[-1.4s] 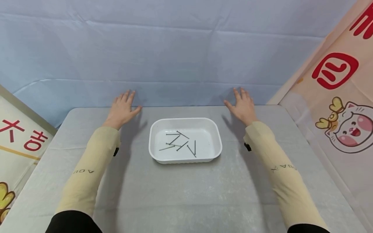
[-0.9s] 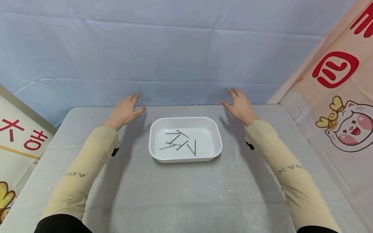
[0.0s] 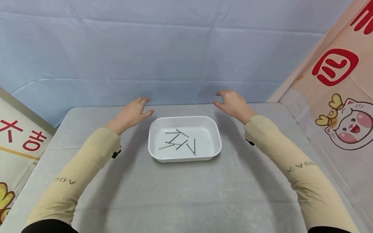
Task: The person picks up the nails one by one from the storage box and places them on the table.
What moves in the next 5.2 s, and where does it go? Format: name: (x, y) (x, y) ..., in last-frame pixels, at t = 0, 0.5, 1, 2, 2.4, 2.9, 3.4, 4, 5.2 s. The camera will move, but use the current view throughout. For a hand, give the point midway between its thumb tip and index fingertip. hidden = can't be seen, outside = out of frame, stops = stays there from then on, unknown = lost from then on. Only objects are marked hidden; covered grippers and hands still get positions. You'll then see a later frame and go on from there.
left hand: (156, 105) (159, 108) (161, 111) (160, 117) (161, 121) (160, 123) (158, 126) stops
right hand: (220, 99) (211, 102) (205, 103) (193, 108) (189, 111) (184, 115) (181, 120) (181, 124) (187, 131)

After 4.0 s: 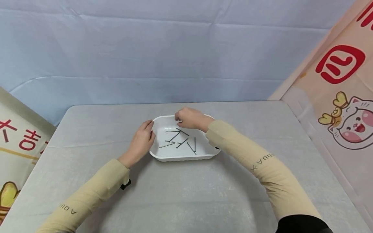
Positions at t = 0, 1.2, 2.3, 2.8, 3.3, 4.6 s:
thin dark metal nail: (183, 132) (183, 132) (181, 135) (181, 131) (183, 128) (192, 122)
right hand: (181, 122) (187, 130) (187, 135) (185, 131) (188, 129) (196, 124)

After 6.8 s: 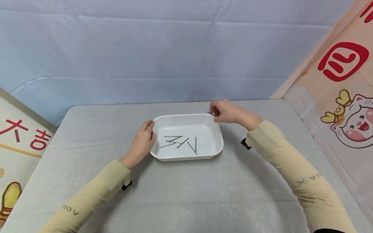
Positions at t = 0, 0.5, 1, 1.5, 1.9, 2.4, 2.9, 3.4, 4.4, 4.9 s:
thin dark metal nail: (213, 115) (218, 115) (224, 115) (231, 117) (233, 119) (234, 122) (233, 124) (233, 125) stops
right hand: (218, 116) (224, 116) (229, 116) (235, 117) (238, 118) (239, 120) (239, 123) (237, 124) (235, 124) (232, 120)

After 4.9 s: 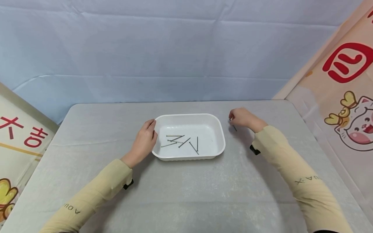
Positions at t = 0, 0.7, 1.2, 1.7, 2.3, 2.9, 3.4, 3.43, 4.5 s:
right hand: (234, 120) (228, 116) (222, 115) (214, 115) (207, 114) (198, 116) (190, 117) (190, 117) (181, 127)

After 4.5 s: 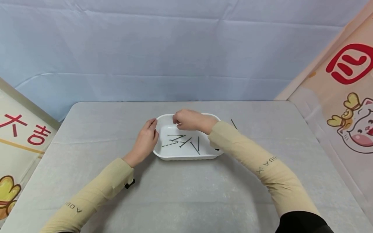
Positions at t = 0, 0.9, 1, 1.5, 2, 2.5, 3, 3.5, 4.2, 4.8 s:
thin dark metal nail: (175, 135) (175, 135) (175, 135) (175, 135) (176, 134) (177, 131) (180, 130) (183, 130) (188, 129) (193, 126)
right hand: (181, 125) (180, 131) (180, 132) (179, 133) (182, 133) (183, 131) (185, 131) (188, 130) (193, 129) (199, 127)

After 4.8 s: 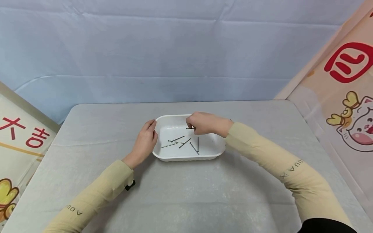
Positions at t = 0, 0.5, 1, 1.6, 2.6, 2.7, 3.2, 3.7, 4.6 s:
thin dark metal nail: (193, 128) (198, 126) (203, 125) (210, 124) (223, 122) (224, 121) (231, 121) (238, 122) (245, 129)
right hand: (198, 129) (205, 127) (208, 127) (216, 125) (229, 122) (230, 122) (237, 122) (242, 123) (248, 128)

